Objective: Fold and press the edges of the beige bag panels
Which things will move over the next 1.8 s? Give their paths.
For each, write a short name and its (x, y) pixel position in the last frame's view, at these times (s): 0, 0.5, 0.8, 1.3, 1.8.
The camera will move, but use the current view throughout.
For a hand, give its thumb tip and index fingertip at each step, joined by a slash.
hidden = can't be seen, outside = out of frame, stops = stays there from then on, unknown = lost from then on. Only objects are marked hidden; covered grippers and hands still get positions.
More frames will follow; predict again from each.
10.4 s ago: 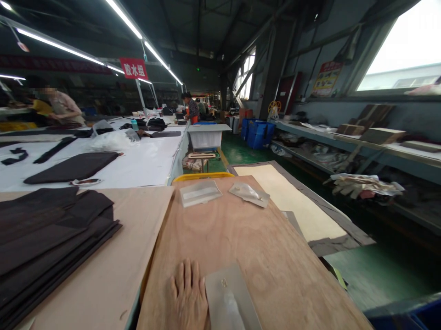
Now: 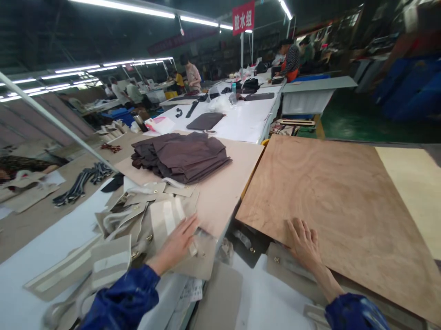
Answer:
plywood board: (331, 202) (315, 206) stops
left hand: (192, 239)/(199, 224) outside/(154, 322) outside/(150, 325) outside outside

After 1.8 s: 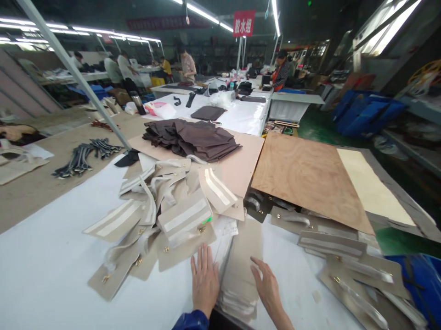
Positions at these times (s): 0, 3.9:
glue bottle with green nozzle: (208, 221) outside
left hand: (212, 264)/(210, 247) outside
right hand: (249, 267)/(250, 259) outside

